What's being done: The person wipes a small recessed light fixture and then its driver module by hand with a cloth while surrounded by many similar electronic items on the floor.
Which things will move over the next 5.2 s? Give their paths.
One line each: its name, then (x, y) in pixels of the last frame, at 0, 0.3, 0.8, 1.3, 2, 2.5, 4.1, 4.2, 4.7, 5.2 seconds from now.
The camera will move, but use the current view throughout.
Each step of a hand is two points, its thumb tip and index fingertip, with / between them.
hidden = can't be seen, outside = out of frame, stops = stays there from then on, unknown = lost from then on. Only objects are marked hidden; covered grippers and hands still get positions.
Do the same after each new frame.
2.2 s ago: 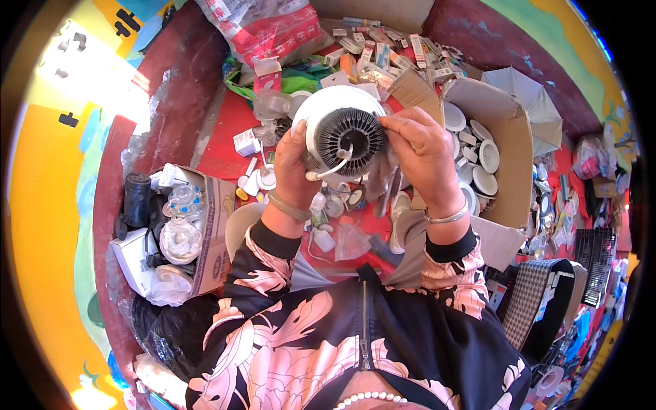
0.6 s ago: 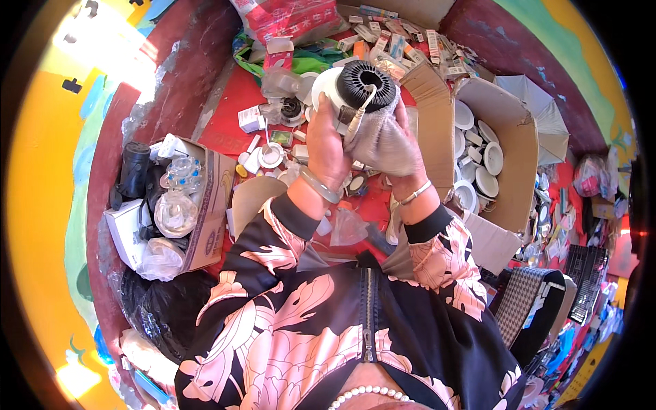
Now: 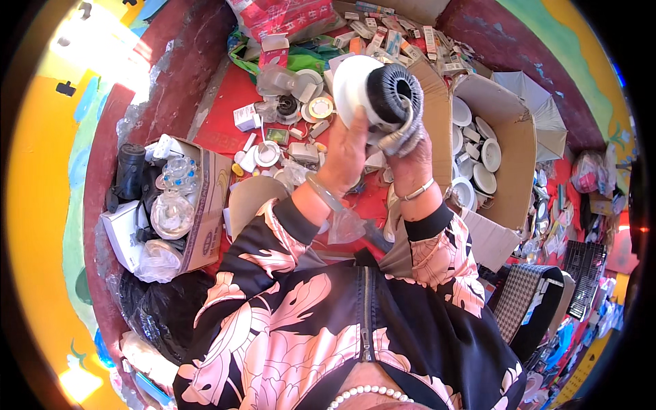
white recessed light with black finned heat sink: (375, 94) (392, 98) (393, 134) (367, 92) (360, 82) (376, 90) (344, 97) stops
grey-beige cloth: (404, 131) (427, 124) (429, 130) (426, 113) (410, 128) (399, 141) (380, 149) (378, 152) (391, 143) (381, 143)
left hand: (359, 109)/(376, 99) (386, 119)/(395, 120) (363, 110)/(387, 114) (329, 96)/(352, 90) (326, 92)/(357, 84) (345, 99)/(361, 87) (308, 87)/(324, 77) stops
right hand: (412, 111)/(397, 96) (434, 107)/(419, 94) (430, 111)/(415, 102) (436, 111)/(434, 102) (438, 113)/(421, 94) (401, 114)/(409, 108) (399, 129)/(384, 130) (398, 139)/(384, 133) (400, 121)/(385, 126) (389, 129)/(379, 121)

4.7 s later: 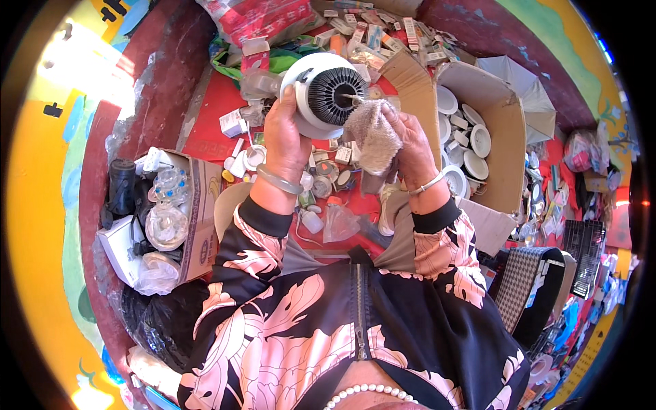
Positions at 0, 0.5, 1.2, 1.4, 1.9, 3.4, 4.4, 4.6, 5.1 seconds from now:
grey-beige cloth: (374, 136) (363, 137) (372, 140) (357, 139) (369, 137) (370, 132) (364, 139) (373, 137) (371, 134)
right hand: (381, 114)/(367, 119) (371, 122)/(360, 116) (379, 113)/(364, 111) (374, 132)/(360, 125) (382, 106)/(364, 115) (379, 111)/(369, 105) (380, 110)/(365, 105) (389, 106)/(373, 106) (381, 111)/(370, 111)

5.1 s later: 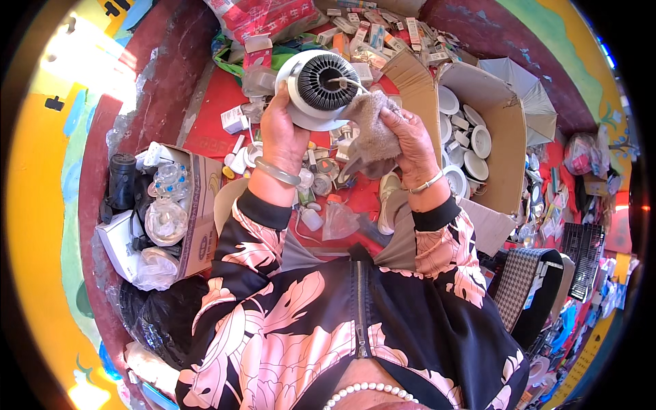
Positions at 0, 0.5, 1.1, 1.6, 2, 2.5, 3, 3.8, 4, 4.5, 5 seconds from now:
white recessed light with black finned heat sink: (320, 87) (327, 93) (287, 78) (308, 82) (326, 92) (329, 94) (334, 98) (310, 82) (322, 90) (294, 78) (304, 83)
grey-beige cloth: (372, 131) (373, 136) (363, 141) (360, 137) (377, 139) (373, 141) (377, 141) (364, 136) (372, 137) (360, 141) (362, 143)
left hand: (284, 83)/(298, 72) (294, 84)/(311, 75) (254, 80)/(268, 67) (275, 78)/(291, 65) (292, 81)/(311, 73) (295, 82)/(314, 75) (301, 84)/(317, 77) (275, 80)/(288, 69) (288, 81)/(304, 71) (264, 80)/(276, 68) (271, 79)/(285, 69)
right hand: (383, 109)/(371, 109) (384, 108)/(368, 109) (366, 138)/(357, 129) (378, 115)/(363, 108) (392, 105)/(376, 104) (386, 109)/(372, 108) (389, 106)/(373, 106) (381, 111)/(368, 113) (391, 104)/(373, 105) (370, 128)/(359, 128) (380, 113)/(365, 114)

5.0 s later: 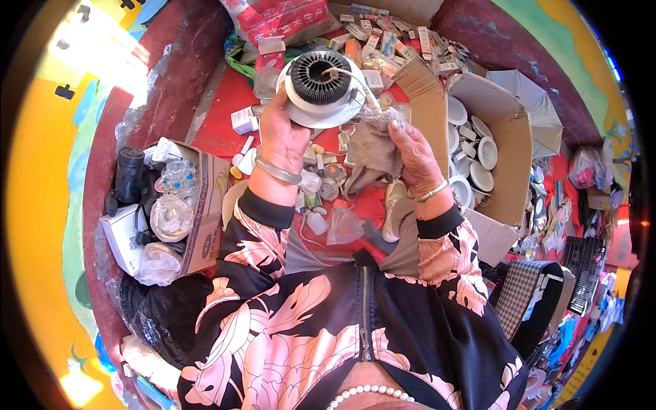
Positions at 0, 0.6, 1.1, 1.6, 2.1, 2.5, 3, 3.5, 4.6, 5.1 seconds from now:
white recessed light with black finned heat sink: (321, 87) (344, 98) (301, 157) (275, 283) (290, 302) stops
grey-beige cloth: (373, 150) (386, 147) (359, 178) (352, 227) (362, 265) (370, 238) (406, 263) (341, 277) (378, 282) (410, 238)
left hand: (286, 82)/(300, 72) (307, 85)/(325, 77) (254, 146)/(272, 129) (245, 272)/(256, 253) (256, 286)/(254, 273) (339, 272)/(340, 264) (331, 275)/(339, 264) (329, 288)/(338, 281) (349, 287)/(349, 290) (343, 293)/(363, 284)
right hand: (393, 121)/(377, 121) (410, 118)/(394, 115) (368, 160)/(350, 161) (345, 208)/(338, 210) (351, 257)/(351, 254) (387, 218)/(373, 217) (422, 240)/(400, 217) (340, 278)/(351, 260) (375, 278)/(370, 262) (460, 205)/(436, 192)

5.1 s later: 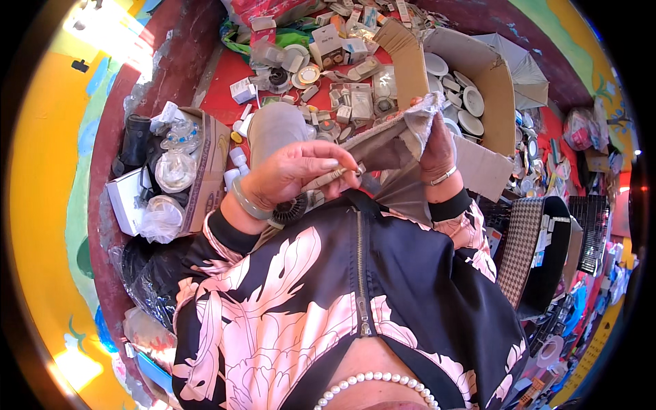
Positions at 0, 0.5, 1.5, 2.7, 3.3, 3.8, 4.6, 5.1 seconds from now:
grey-beige cloth: (398, 143) (455, 122) (427, 154) (399, 141) (387, 166) (382, 162) (371, 143) (409, 138)
white driver module with wires: hidden hidden (365, 136) (368, 128) (374, 148) (366, 148) (348, 141) (368, 136)
left hand: (333, 159)/(352, 159) (369, 145)/(377, 156) (287, 149)/(302, 158) (368, 156)/(351, 120) (374, 160)/(380, 134) (367, 159)/(372, 138) (360, 152)/(359, 132) (347, 149)/(340, 126)
right hand: (437, 106)/(413, 97) (507, 110)/(486, 93) (458, 115)/(428, 108) (402, 117)/(386, 108) (388, 133)/(376, 128) (387, 120)/(378, 117) (375, 139)/(368, 110) (438, 94)/(415, 86)

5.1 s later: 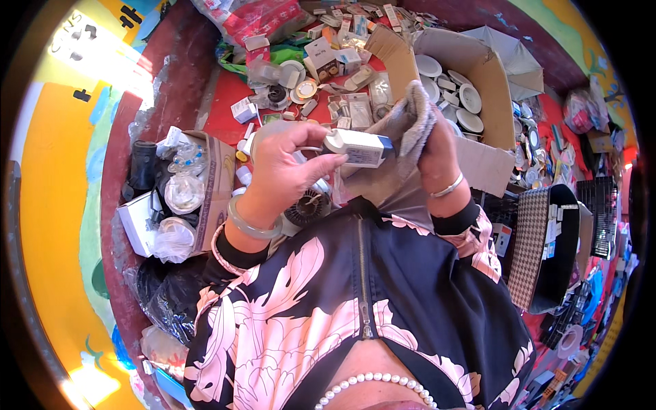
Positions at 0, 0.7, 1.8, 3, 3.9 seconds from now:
grey-beige cloth: (402, 143) (357, 159) (317, 148) (280, 139) (335, 110)
white driver module with wires: (358, 148) (337, 150) hidden hidden (276, 128)
left hand: (340, 163)/(331, 141) (336, 166)/(330, 143) (297, 126)/(319, 134) (276, 130)/(303, 126) (247, 120)/(290, 119)
right hand: (425, 96)/(402, 92) (356, 124)/(347, 134) (316, 163)/(302, 133) (277, 116)/(277, 100) (354, 74)/(347, 60)

